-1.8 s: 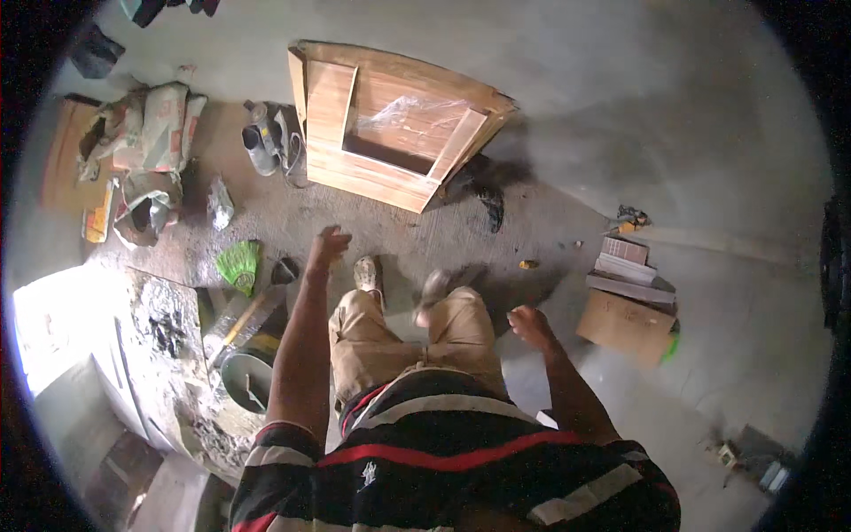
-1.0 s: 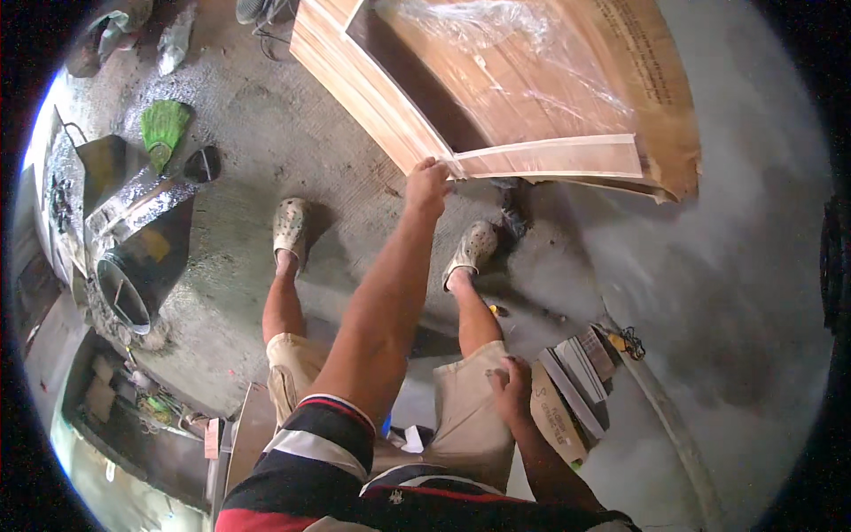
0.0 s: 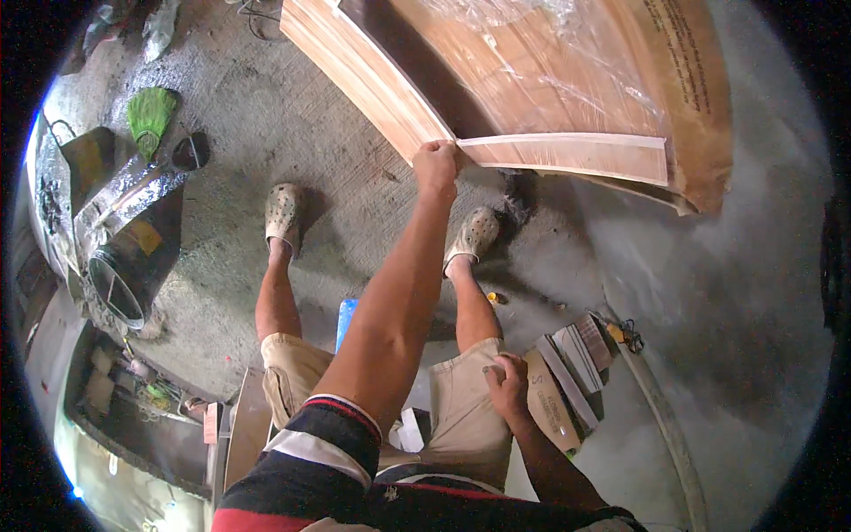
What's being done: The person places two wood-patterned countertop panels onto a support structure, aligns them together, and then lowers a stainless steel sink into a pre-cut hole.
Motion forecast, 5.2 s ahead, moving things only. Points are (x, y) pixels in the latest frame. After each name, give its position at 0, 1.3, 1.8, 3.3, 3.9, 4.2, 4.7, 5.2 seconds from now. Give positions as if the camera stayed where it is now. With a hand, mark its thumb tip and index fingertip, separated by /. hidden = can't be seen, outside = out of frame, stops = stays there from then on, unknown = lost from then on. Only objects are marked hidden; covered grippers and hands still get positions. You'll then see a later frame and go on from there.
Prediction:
short masking tape strip: (552, 137) (583, 152) (522, 244) stops
long masking tape strip: (396, 73) (396, 73) (396, 73) (396, 73) (417, 80) (403, 76) (395, 74) (355, 131)
left hand: (450, 143)/(454, 141) (419, 390)/(423, 378) (476, 226)/(471, 215) (490, 169)/(492, 170) (471, 160)/(466, 165) (462, 152)/(456, 157) (466, 150)/(460, 155) (346, 148)/(339, 154)
right hand: (492, 370)/(499, 357) (485, 366)/(491, 353) (597, 212)/(595, 220) (551, 281)/(556, 256) (538, 300)/(541, 282) (540, 294)/(544, 276) (567, 158)/(568, 153) (569, 155)/(569, 153)

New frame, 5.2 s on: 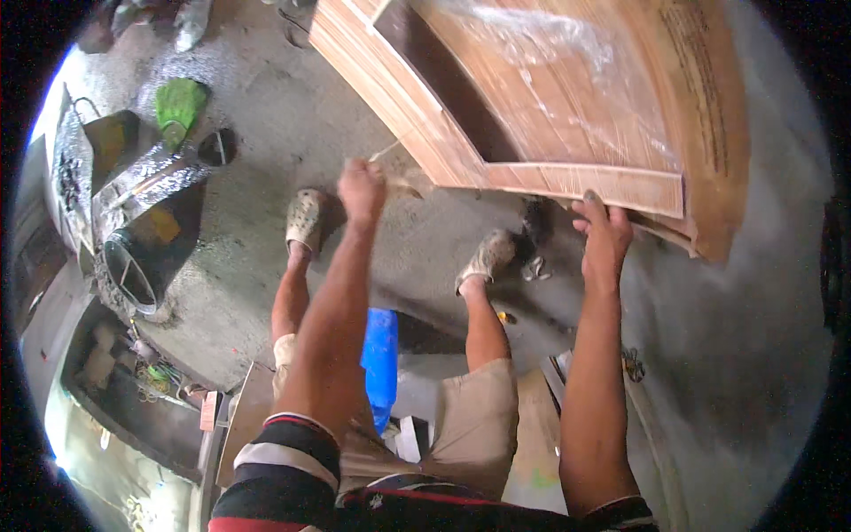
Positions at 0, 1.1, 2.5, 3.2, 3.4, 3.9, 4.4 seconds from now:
U-shaped wood-patterned countertop panel: (392, 104) (379, 98) (396, 102) (396, 108) (405, 112) (393, 105) (373, 94)
long masking tape strip: (388, 149) (225, 11) (270, 22) stops
masking tape strip: (552, 197) (552, 197) (552, 197) (534, 195) (550, 225) (699, 292) (555, 201)
left hand: (376, 163)/(369, 168) (131, 94)/(137, 82) (490, 198)/(493, 199) (511, 190)/(516, 193) (546, 236)/(546, 245) (509, 265)/(509, 263) (325, 16)/(316, 8)
right hand: (592, 194)/(592, 191) (579, 195)/(580, 187) (570, 205)/(568, 195) (559, 191)/(557, 192) (558, 199)/(558, 199) (665, 327)/(667, 318) (619, 213)/(626, 199)

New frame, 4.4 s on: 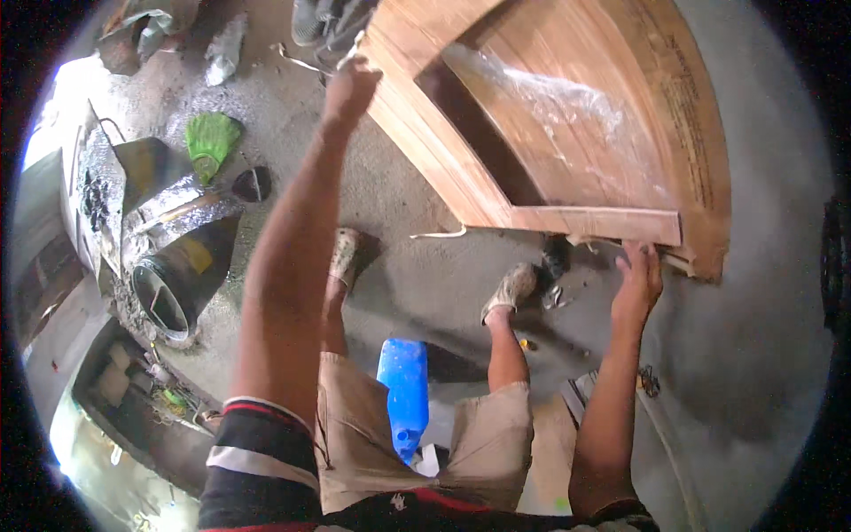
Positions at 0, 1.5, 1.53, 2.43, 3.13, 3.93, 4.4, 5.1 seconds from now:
U-shaped wood-patterned countertop panel: (428, 149) (408, 139) (416, 142) (414, 138) (200, 399) (331, 418) (327, 413) (319, 407)
long masking tape strip: (303, 63) (315, 70) (326, 78) (233, 201) stops
left hand: (382, 72)/(370, 62) (300, 84)/(298, 86) (285, 105)/(282, 107) outside unknown
right hand: (635, 249)/(642, 236) (609, 322)/(610, 316) (607, 322)/(610, 315) (573, 298)/(576, 294) unknown

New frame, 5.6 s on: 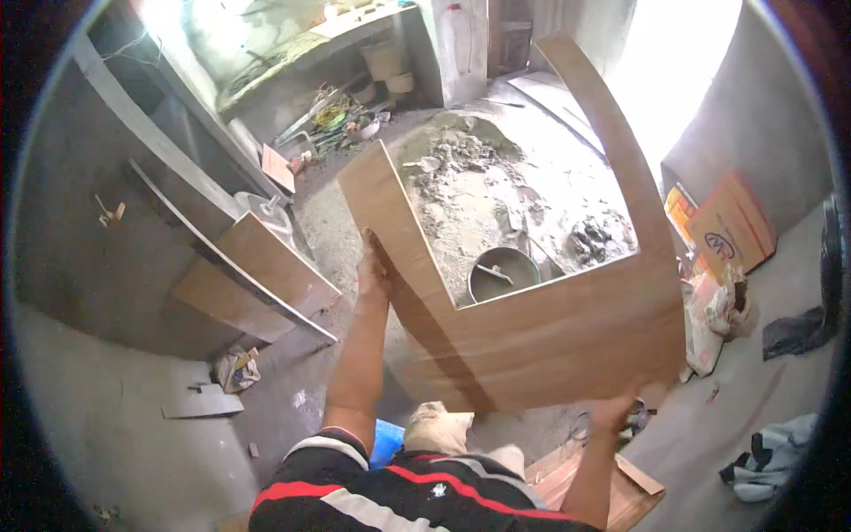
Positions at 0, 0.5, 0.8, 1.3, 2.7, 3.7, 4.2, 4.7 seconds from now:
U-shaped wood-patterned countertop panel: (552, 340) (534, 232) (499, 183) (447, 120) (304, 52) (290, 51) stops
left hand: (362, 232)/(377, 231) (357, 229)/(375, 228) (346, 203)/(362, 201) (322, 149)/(331, 154) (250, 94)/(253, 98) (248, 88)/(250, 93) (255, 78)/(255, 83) (258, 72)/(258, 77)
right hand: (646, 376)/(633, 356) (608, 215)/(620, 219) (572, 153)/(576, 155) (513, 94)/(518, 101) (329, 27)/(331, 29) (300, 33)/(306, 35) stops

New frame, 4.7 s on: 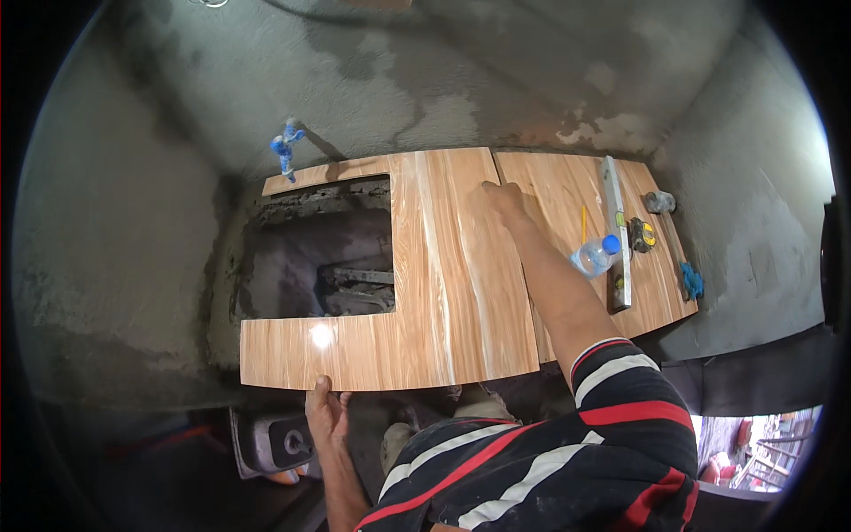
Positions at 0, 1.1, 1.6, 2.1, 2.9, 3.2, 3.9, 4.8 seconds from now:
U-shaped wood-patterned countertop panel: (452, 266) (456, 272) (459, 271) (455, 273) (460, 278) (456, 277) (449, 278) (443, 282)
left hand: (322, 378)/(321, 364) (320, 367)/(323, 357) (323, 365)/(326, 355) (320, 361)/(323, 352) (332, 363)/(338, 357) (337, 365)/(345, 368) (376, 245)/(374, 242) (414, 228)/(416, 232)
right hand: (485, 185)/(497, 194) (486, 195)/(498, 198) (498, 195)/(501, 195) (496, 195)/(497, 195) (519, 302)/(532, 312) (515, 349)/(527, 349) (512, 351)/(523, 350) (511, 354)/(519, 356)

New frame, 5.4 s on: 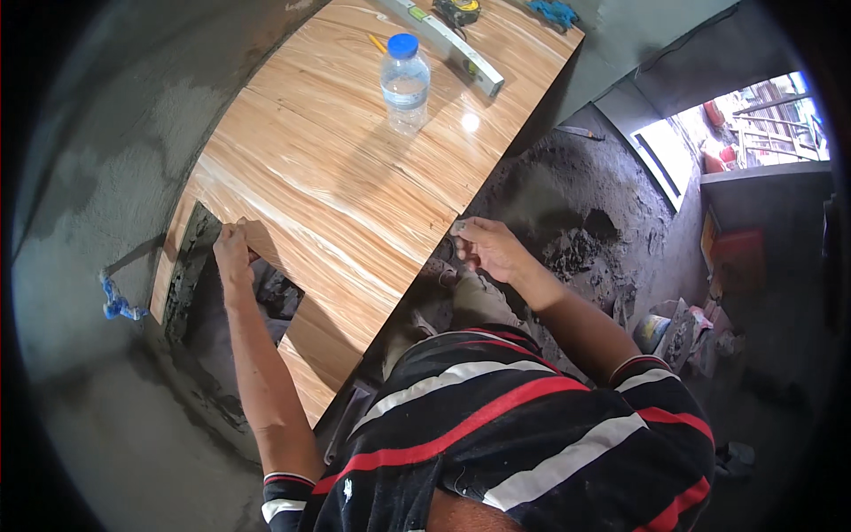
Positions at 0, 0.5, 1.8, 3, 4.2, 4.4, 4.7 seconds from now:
U-shaped wood-patterned countertop panel: (332, 246) (331, 247) (290, 227) stops
left hand: (242, 220)/(247, 224) (241, 219)/(246, 228) (330, 156)/(306, 139) (288, 139)/(264, 133) (327, 385)/(295, 403) (326, 384)/(289, 396) (337, 274)/(301, 252)
right hand: (458, 230)/(460, 237) (445, 227)/(450, 234) (455, 211)/(456, 217) (373, 177)/(375, 180) (316, 133)/(320, 134) (302, 161)/(312, 162) (306, 200)/(313, 202)

